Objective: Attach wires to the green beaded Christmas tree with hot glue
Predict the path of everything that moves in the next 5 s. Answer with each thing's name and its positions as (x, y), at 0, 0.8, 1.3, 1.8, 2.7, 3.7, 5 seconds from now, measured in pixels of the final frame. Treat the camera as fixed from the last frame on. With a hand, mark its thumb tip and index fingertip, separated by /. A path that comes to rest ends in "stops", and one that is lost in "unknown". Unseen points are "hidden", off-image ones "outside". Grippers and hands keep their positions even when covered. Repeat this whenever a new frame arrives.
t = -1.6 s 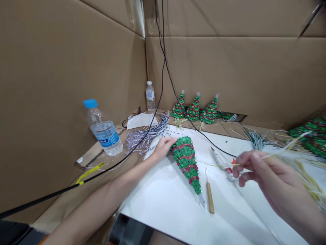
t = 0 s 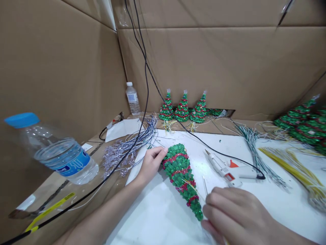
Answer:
green beaded Christmas tree with red garland: (182, 177) (183, 176) (184, 177) (184, 174) (187, 170) (188, 171) (191, 181)
yellow and white wire pair: (198, 193) (226, 191) (236, 202) (229, 218) (240, 206) (242, 206) (253, 203)
left hand: (169, 148)/(162, 162) (169, 149)/(162, 162) (170, 150)/(162, 162) (170, 150)/(162, 162) (172, 154)/(164, 168) (178, 157)/(169, 173) (181, 167)/(167, 172)
right hand: (205, 216)/(209, 223) (197, 186)/(189, 188) (211, 185)/(199, 180) (211, 201)/(198, 193) (213, 179)/(205, 173) (212, 174)/(208, 176) (208, 180)/(204, 178)

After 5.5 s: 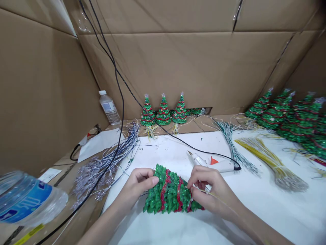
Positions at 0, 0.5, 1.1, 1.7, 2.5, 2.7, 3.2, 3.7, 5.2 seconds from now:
yellow and white wire pair: (224, 204) (223, 204) (219, 203) (222, 207) (229, 199) (226, 195) (221, 191) (208, 174) (141, 176)
left hand: (159, 178)/(148, 188) (161, 175)/(152, 187) (157, 173)/(163, 184) (158, 174)/(164, 179) (158, 179)/(161, 184) (158, 178)/(163, 183) (159, 177)/(161, 185) (153, 168)/(153, 183) (142, 161)/(141, 169)
right hand: (197, 192)/(188, 194) (194, 192)/(189, 193) (189, 189)/(183, 188) (189, 191)/(184, 189) (193, 189)/(189, 183) (193, 188)/(189, 182) (193, 189)/(188, 182) (196, 180)/(196, 177) (188, 183)/(186, 184)

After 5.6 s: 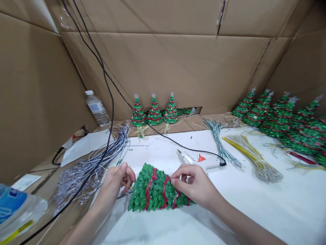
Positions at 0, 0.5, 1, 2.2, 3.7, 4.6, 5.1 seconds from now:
yellow and white wire pair: (126, 183) (129, 181) (130, 183) (128, 186) (119, 183) (119, 187) (118, 188)
left hand: (129, 162)/(134, 182) (132, 160)/(130, 179) (140, 170)/(136, 177) (140, 174)/(140, 178) unknown
right hand: (174, 182)/(170, 184) (180, 183)/(179, 187) (178, 185)/(176, 188) (173, 183)/(174, 186) stops

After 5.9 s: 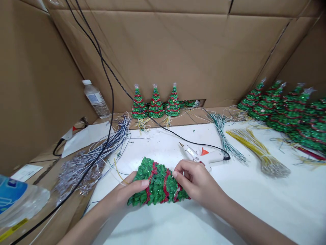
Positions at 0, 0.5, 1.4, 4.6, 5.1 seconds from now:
yellow and white wire pair: (120, 178) (121, 175) (122, 174) (114, 185) (114, 185)
white hot glue gun with red trigger: (202, 156) (202, 156) (202, 156) (212, 171) (212, 171)
right hand: (174, 174)/(177, 181) (175, 176)/(177, 181) (175, 178)/(177, 184) (208, 181)/(209, 179) (207, 181)/(209, 176)

